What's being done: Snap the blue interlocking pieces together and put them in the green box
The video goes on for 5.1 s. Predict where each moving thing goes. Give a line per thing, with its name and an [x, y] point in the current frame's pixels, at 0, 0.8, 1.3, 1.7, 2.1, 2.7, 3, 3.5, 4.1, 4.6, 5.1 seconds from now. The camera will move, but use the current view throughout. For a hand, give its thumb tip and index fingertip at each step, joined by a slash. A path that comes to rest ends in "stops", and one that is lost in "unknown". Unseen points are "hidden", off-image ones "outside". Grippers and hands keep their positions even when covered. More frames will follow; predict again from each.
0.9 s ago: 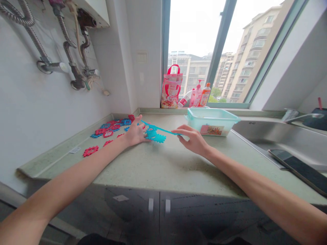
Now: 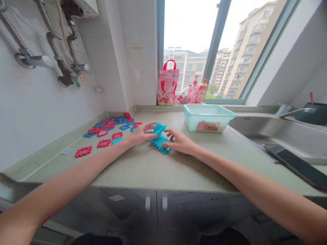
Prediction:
bunch of turquoise interlocking pieces: [160, 138] [168, 144] [165, 138] [171, 135] [175, 131] [203, 98] hidden hidden hidden hidden hidden
single turquoise interlocking piece: [117, 141] [117, 141] [117, 141] [117, 141] [117, 141] [117, 141] [117, 141] [117, 141] [135, 143] [163, 140] [174, 127]
red interlocking piece: [117, 135] [117, 135] [117, 135] [117, 135] [117, 135] [117, 135] [117, 135] [117, 135] [126, 139] [134, 142] [125, 139]
left hand: [159, 136]/[159, 124] [161, 145]/[165, 141] [165, 145]/[165, 136] [168, 142]/[167, 133] [167, 135]/[167, 130] [196, 92]/[193, 92] [200, 102]/[197, 109] [138, 117]/[141, 115] [133, 143]/[128, 140] [140, 139]/[133, 143] [114, 124]/[112, 124]
right hand: [163, 145]/[162, 134] [169, 154]/[163, 136] [169, 142]/[164, 135] [170, 137]/[165, 132] [174, 135]/[169, 131] [209, 100]/[208, 96] [200, 107]/[207, 101] [198, 110]/[197, 100] [167, 146]/[159, 143] [167, 144]/[164, 140] [178, 130]/[174, 126]

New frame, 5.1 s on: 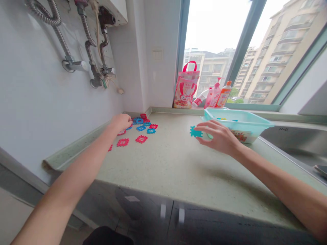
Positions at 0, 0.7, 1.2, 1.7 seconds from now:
left hand: [132, 123]/[130, 124] [119, 124]/[119, 122] [130, 124]/[123, 124] [135, 124]/[134, 115]
right hand: [199, 135]/[195, 130] [207, 129]/[203, 122] [192, 147]/[184, 142] [159, 133]/[156, 125]

